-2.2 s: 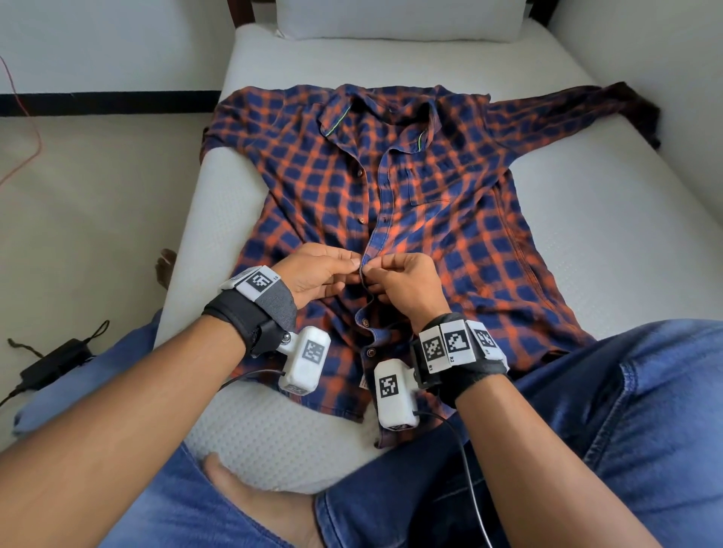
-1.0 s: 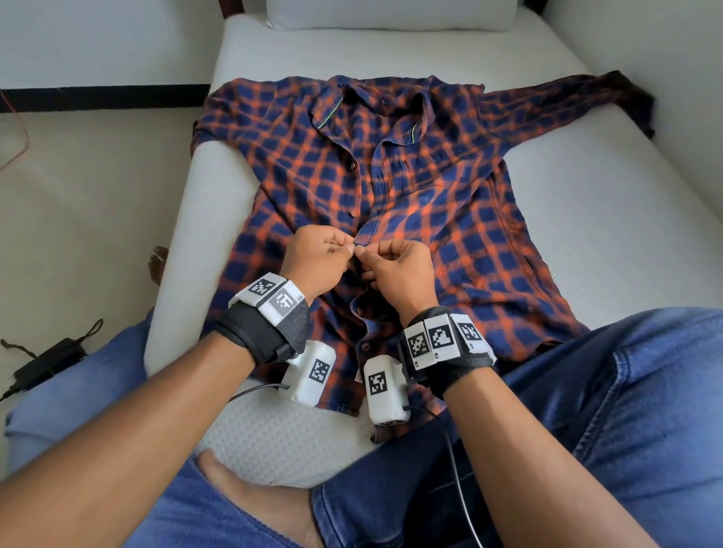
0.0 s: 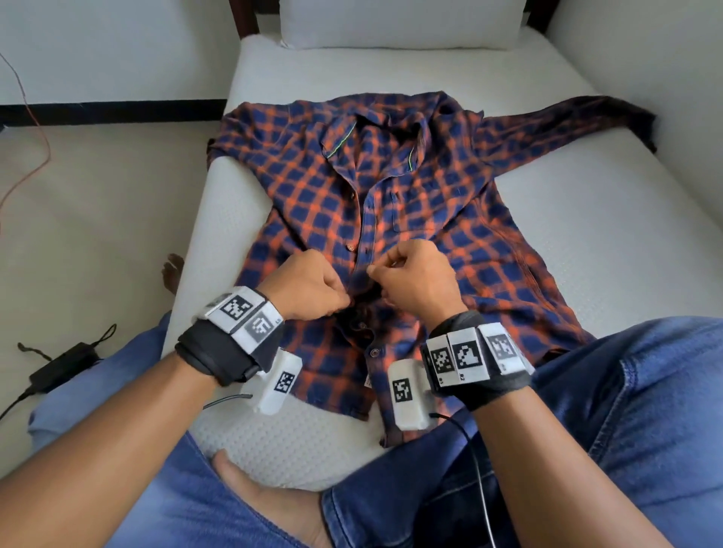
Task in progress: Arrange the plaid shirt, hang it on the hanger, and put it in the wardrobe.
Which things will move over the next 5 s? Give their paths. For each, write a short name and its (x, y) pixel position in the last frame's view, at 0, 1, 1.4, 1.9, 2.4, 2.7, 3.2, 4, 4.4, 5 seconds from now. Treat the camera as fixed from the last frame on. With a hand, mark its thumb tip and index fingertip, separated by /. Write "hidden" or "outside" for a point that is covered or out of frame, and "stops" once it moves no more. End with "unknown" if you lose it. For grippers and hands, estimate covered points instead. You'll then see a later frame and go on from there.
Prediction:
orange and navy plaid shirt: (384, 226) (389, 229) (377, 236) (396, 229) (387, 220) (389, 220) (384, 220) (381, 219) (374, 229) (383, 244)
left hand: (343, 297)/(337, 308) (347, 253)/(351, 250) (348, 242)/(347, 245) (352, 222)/(357, 221) (368, 215)/(371, 212) (370, 217)/(373, 214) (364, 210)/(367, 207) (362, 209)/(365, 212) (360, 244)/(360, 251) (361, 295)/(361, 291)
right hand: (369, 267)/(377, 277) (362, 259)/(369, 250) (389, 248)/(397, 259) (381, 219)/(377, 219) (378, 222)/(373, 223) (379, 222)/(376, 223) (383, 220)/(369, 216) (367, 222)/(369, 231) (365, 234)/(372, 243) (371, 255)/(396, 242)

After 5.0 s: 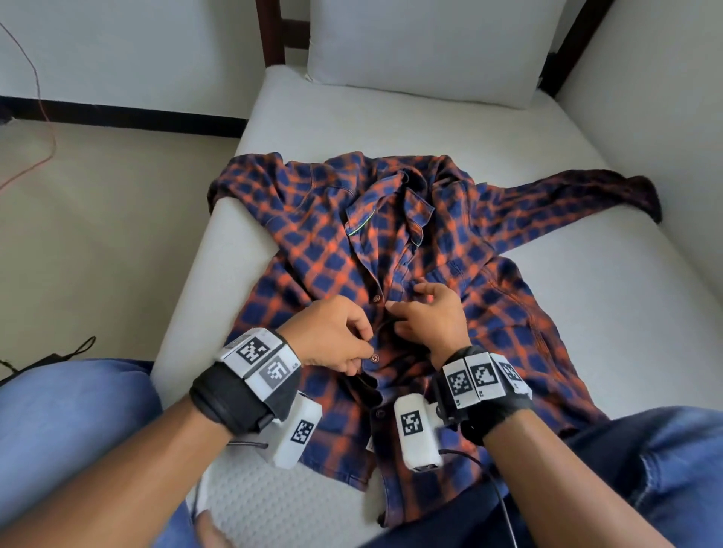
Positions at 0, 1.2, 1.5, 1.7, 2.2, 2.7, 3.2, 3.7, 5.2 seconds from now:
left hand: (369, 347)/(368, 342) (375, 293)/(379, 296) (371, 297)/(374, 299) (370, 296)/(374, 300) (378, 290)/(381, 292) (380, 291)/(384, 293) (381, 285)/(383, 287) (380, 286)/(383, 289) (376, 280)/(380, 283)
right hand: (382, 303)/(407, 291) (389, 294)/(399, 307) (383, 299)/(388, 311) (378, 296)/(380, 302) (394, 285)/(396, 299) (384, 282)/(394, 296) (402, 278)/(407, 290) (391, 282)/(393, 291) (379, 283)/(384, 291)

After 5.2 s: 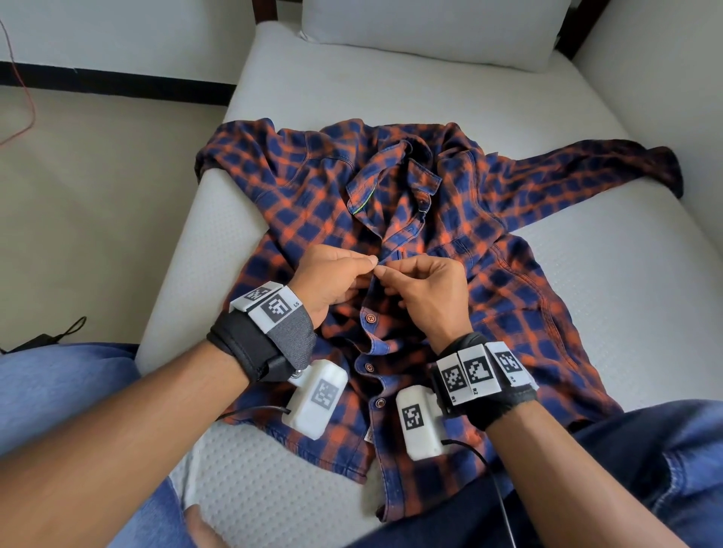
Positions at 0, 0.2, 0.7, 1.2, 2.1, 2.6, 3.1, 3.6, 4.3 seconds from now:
orange and navy plaid shirt: (400, 276) (400, 275) (400, 275) (397, 281) (399, 288) stops
left hand: (376, 261)/(381, 264) (384, 261)/(383, 267) (379, 250)/(383, 260) (379, 282)/(369, 297) (362, 288)/(372, 286) (363, 271)/(368, 274) (382, 264)/(379, 265) (389, 253)/(382, 251) (387, 257)/(389, 251)
right hand: (380, 264)/(385, 272) (378, 268)/(384, 277) (380, 263)/(387, 273) (383, 263)/(389, 277) (371, 288)/(384, 288) (401, 264)/(397, 272) (378, 274)/(374, 275) (397, 262)/(400, 279) (394, 258)/(394, 264)

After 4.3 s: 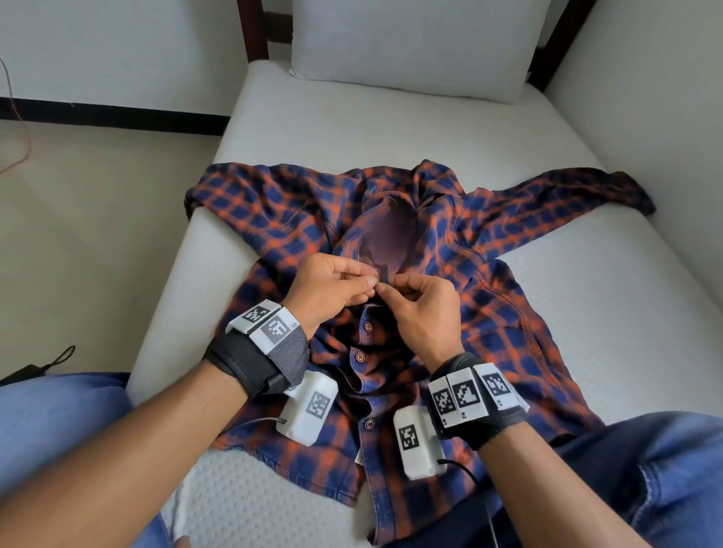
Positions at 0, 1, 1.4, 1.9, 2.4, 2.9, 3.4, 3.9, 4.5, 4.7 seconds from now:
orange and navy plaid shirt: (386, 314) (386, 314) (386, 314) (384, 315) (371, 330) (362, 328) (374, 318) (370, 316) (367, 311) (362, 316)
left hand: (373, 280)/(375, 275) (372, 280)/(375, 274) (376, 277)/(377, 275) (370, 267)/(372, 272) (371, 249)/(361, 241) (376, 215)/(372, 220) (355, 156)/(360, 158) (387, 153)/(398, 156) (350, 134)/(366, 120) (368, 150)/(372, 153)
right hand: (380, 281)/(380, 287) (391, 285)/(382, 283) (379, 282)/(380, 290) (380, 275)/(381, 286) (392, 253)/(392, 256) (383, 237)/(398, 228) (470, 230)/(471, 217) (437, 208)/(443, 231) (452, 253)/(434, 225) (448, 248)/(427, 213)

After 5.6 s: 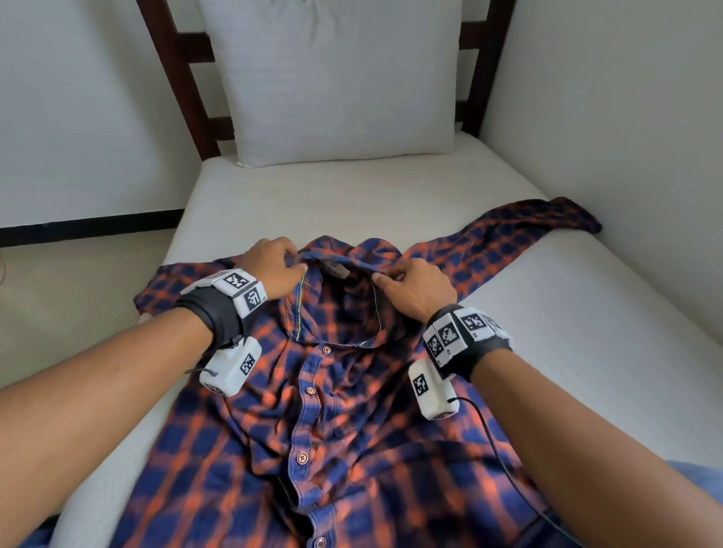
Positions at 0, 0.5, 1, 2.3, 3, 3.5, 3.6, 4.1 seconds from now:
orange and navy plaid shirt: (333, 390) (352, 369) (352, 369) (352, 369) (342, 382) (346, 374) (337, 367) (335, 374)
red plastic hanger: hidden outside outside (396, 220) (451, 256) (373, 253) (365, 244) (343, 247)
left hand: (303, 264)/(298, 256) (475, 295)/(478, 280) outside (311, 238)/(321, 235) (302, 277)/(284, 247) (325, 218)/(328, 226) (322, 210)/(327, 218) (293, 213)/(280, 235)
right hand: (373, 275)/(387, 286) (577, 246)/(596, 260) outside (463, 206)/(471, 215) (524, 234)/(536, 255) (431, 248)/(443, 277) (422, 251)/(435, 284) (416, 246)/(421, 273)

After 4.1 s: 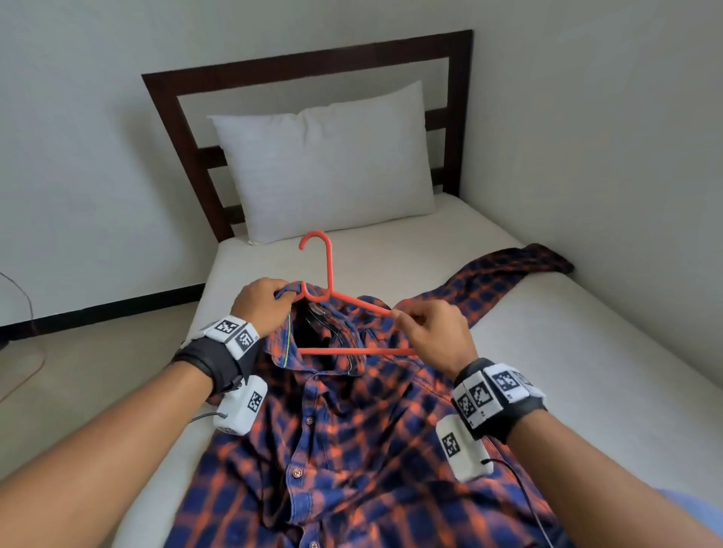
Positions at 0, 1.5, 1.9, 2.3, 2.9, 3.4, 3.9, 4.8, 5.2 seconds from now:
orange and navy plaid shirt: (345, 429) (346, 419) (348, 422) (348, 424) (345, 427) (345, 425) (346, 441) (356, 458) (346, 452)
red plastic hanger: (333, 314) (302, 301) (297, 306) (292, 301) (294, 308) (297, 317) (301, 330) (291, 349) (295, 336)
left hand: (293, 288)/(283, 307) (283, 255)/(285, 267) (279, 259)/(276, 270) (270, 257)/(268, 269) (275, 261)/(270, 272) (289, 275)/(277, 287) (291, 303)/(272, 320) (386, 356)/(392, 339) (375, 353)/(376, 358)
right hand: (394, 307)/(402, 329) (379, 343)/(371, 339) (374, 365)/(364, 340) (382, 335)/(378, 321) (359, 322)/(363, 331) (372, 339)/(382, 339) (402, 331)/(393, 331) (393, 339)/(387, 334) (388, 336)/(381, 332)

